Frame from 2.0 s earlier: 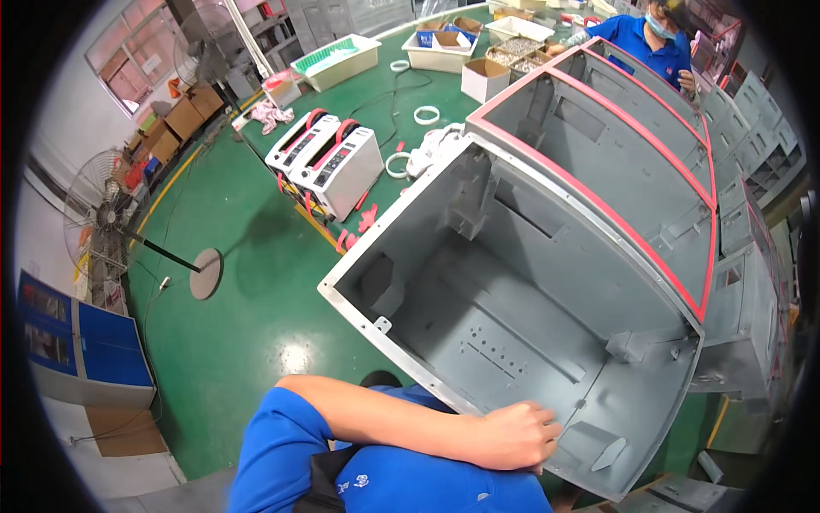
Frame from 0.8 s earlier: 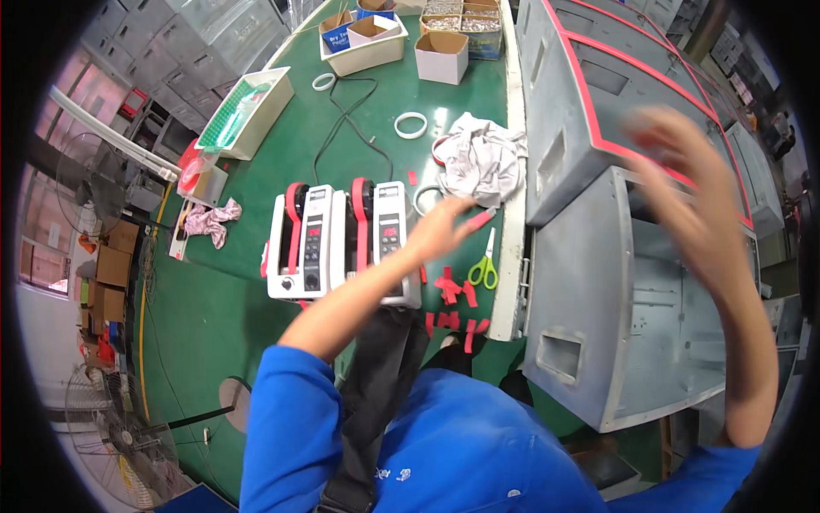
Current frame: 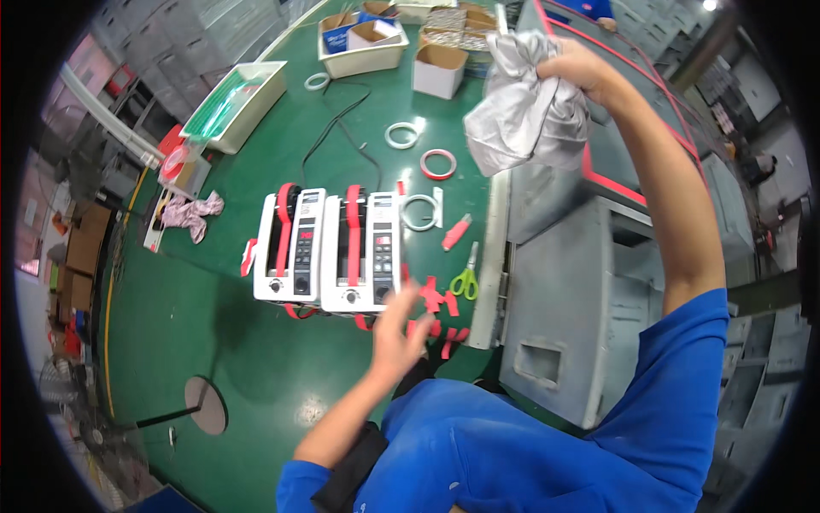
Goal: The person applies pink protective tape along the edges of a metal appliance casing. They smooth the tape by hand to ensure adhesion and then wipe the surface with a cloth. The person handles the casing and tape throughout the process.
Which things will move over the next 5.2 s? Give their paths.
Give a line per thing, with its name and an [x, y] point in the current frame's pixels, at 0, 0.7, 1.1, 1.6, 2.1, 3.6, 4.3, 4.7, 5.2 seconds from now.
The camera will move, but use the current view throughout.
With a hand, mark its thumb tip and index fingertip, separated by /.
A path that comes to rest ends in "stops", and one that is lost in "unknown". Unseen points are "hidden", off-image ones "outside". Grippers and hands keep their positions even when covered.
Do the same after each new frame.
white cloth: [528, 109] [593, 195] [646, 234] [611, 214] [711, 273] [606, 422] [592, 243] [569, 414] [693, 401]
left hand: [427, 317]/[413, 286] [565, 252]/[554, 214] [607, 367]/[626, 343] [603, 377]/[630, 358] [579, 374]/[607, 353] [565, 375]/[570, 339] [427, 416]/[422, 389] [504, 414]/[503, 385] [563, 419]/[569, 392]
right hand: [535, 74]/[526, 62] [603, 160]/[625, 109] [660, 236]/[662, 205] [603, 221]/[597, 182] [716, 270]/[718, 248] [584, 433]/[622, 404] [579, 217]/[587, 193] [568, 410]/[590, 371] [691, 391]/[709, 381]

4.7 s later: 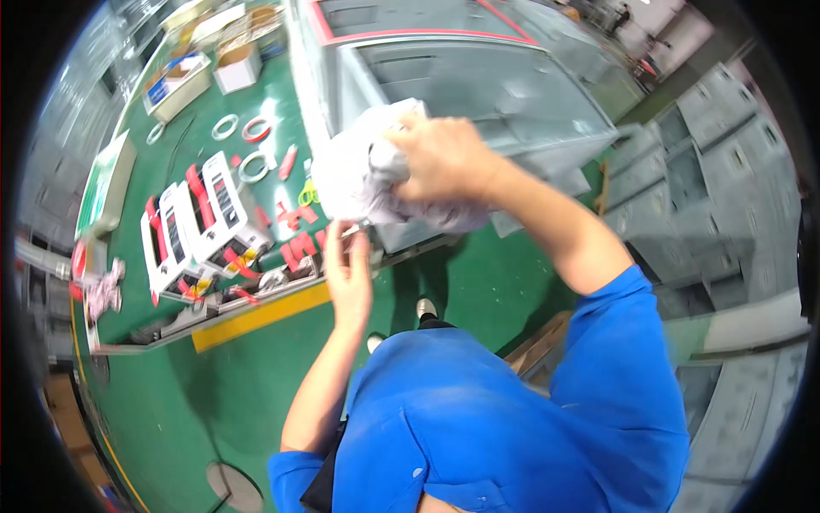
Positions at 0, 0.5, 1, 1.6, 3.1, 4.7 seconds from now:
white cloth: [378, 167] [577, 146] [581, 205] [407, 281] [273, 130] [273, 130]
left hand: [359, 237]/[344, 215] [421, 207]/[399, 177] [405, 249]/[384, 224] [413, 280]/[381, 266] [315, 227]/[301, 220] [382, 291]/[383, 277]
right hand: [406, 187]/[397, 143] [591, 155]/[602, 135] [593, 206]/[590, 210] [414, 283]/[411, 285] [439, 281]/[436, 284] [373, 291]/[368, 293]

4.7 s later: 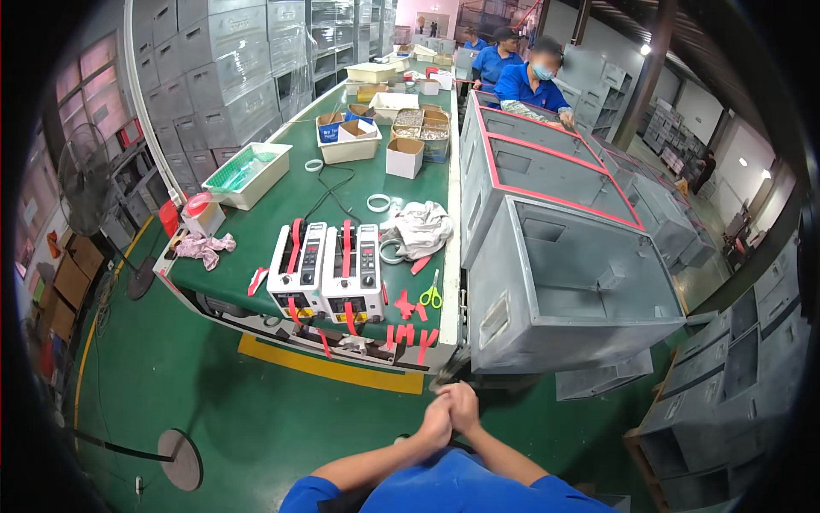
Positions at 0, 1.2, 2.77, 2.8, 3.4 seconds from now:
gray metal casing without tape: [570, 285] [570, 285] [565, 285] [567, 286] [575, 310]
left hand: [455, 396]/[460, 387] [505, 373]/[484, 337] [493, 364]/[482, 334] [493, 363]/[483, 333] [483, 368]/[490, 335]
right hand: [449, 393]/[443, 393] [577, 377]/[579, 370] [600, 289]/[596, 276] [587, 268]/[581, 254] [543, 216]/[528, 201]

